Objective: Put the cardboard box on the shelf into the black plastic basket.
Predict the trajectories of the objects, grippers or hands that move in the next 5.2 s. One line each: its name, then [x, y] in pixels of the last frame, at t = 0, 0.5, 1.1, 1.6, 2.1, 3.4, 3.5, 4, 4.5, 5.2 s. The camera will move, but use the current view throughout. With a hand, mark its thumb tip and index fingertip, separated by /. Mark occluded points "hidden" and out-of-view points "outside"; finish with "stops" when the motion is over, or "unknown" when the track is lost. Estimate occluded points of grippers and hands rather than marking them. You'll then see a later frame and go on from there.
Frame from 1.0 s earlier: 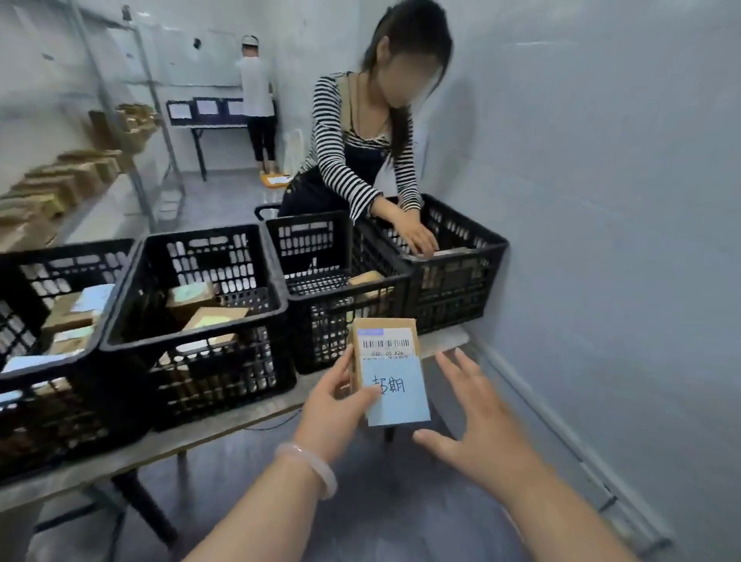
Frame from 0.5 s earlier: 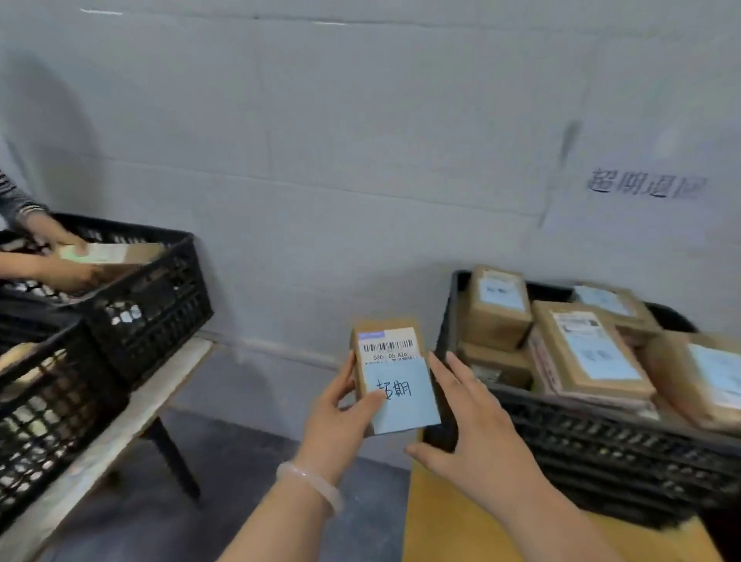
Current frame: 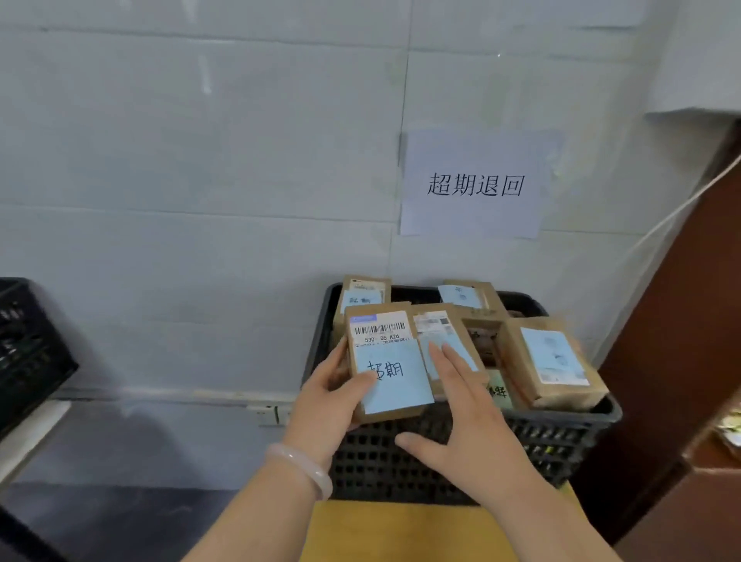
small cardboard box with blue note: [388, 360] [506, 263] [498, 269] [503, 262] hidden hidden hidden hidden hidden hidden
left hand: [374, 375]/[361, 334] [481, 271]/[473, 249] [477, 270]/[477, 263] [391, 312]/[367, 262] outside unknown
right hand: [396, 439]/[438, 341] [515, 334]/[551, 263] [520, 313]/[540, 257] [423, 331]/[433, 259] outside unknown

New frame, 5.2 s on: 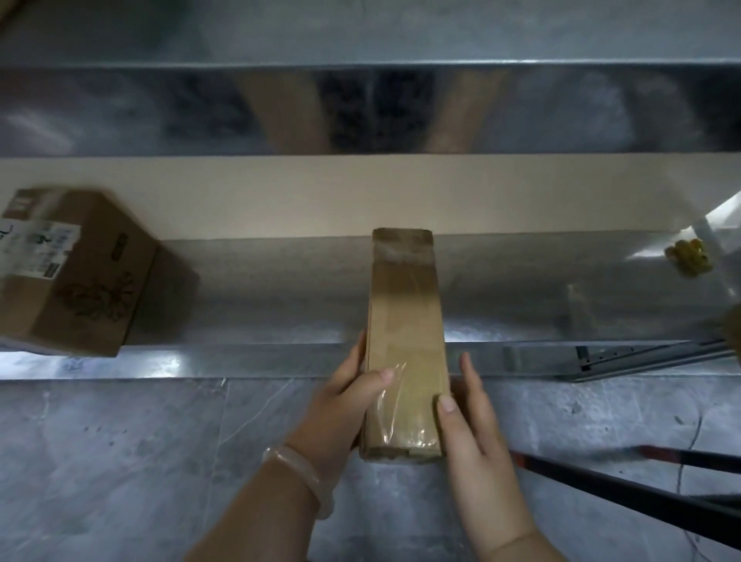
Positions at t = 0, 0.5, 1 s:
long narrow cardboard box: [405, 343] [382, 343] [371, 330]
left hand: [398, 372]/[391, 336] [386, 402]/[350, 343] [340, 370]/[329, 323]
right hand: [426, 397]/[452, 348] [369, 428]/[381, 363] [391, 390]/[413, 337]

